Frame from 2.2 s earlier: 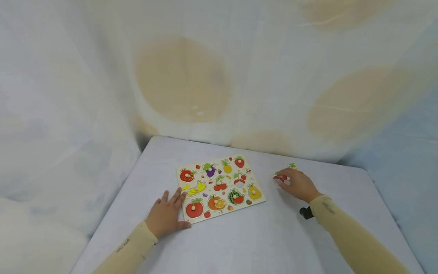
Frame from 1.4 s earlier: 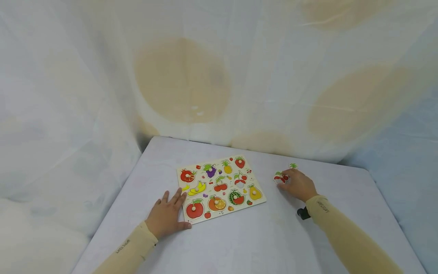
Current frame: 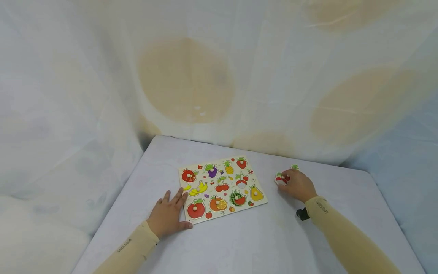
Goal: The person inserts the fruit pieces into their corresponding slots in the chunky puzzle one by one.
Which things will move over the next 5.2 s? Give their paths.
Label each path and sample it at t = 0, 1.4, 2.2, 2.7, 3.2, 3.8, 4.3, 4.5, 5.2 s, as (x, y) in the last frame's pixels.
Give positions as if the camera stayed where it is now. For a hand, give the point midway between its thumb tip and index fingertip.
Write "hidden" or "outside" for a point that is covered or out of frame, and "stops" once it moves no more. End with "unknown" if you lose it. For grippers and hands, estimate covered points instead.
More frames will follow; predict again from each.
red lychee puzzle piece: (282, 179) (243, 179) stops
right hand: (281, 182) (242, 182) (242, 183) (241, 183) (242, 182) (250, 180) (274, 174) (283, 173) (296, 175)

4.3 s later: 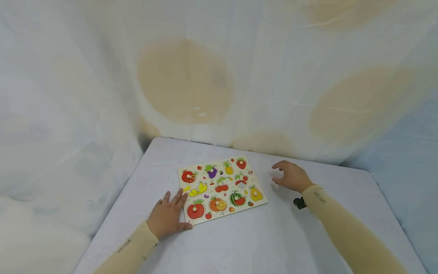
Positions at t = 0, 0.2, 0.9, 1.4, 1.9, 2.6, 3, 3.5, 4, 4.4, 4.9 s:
right hand: (273, 174) (283, 173) (296, 175) stops

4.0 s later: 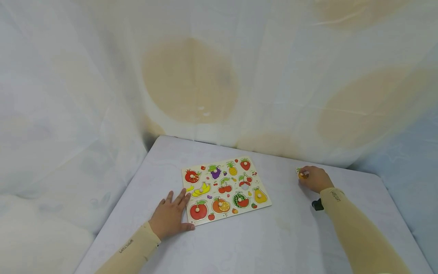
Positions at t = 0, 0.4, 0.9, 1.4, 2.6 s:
yellow pineapple puzzle piece: (302, 174) (301, 174) (300, 174) (296, 173) (242, 164)
right hand: (301, 176) (300, 177) (301, 177) (297, 177) (240, 169)

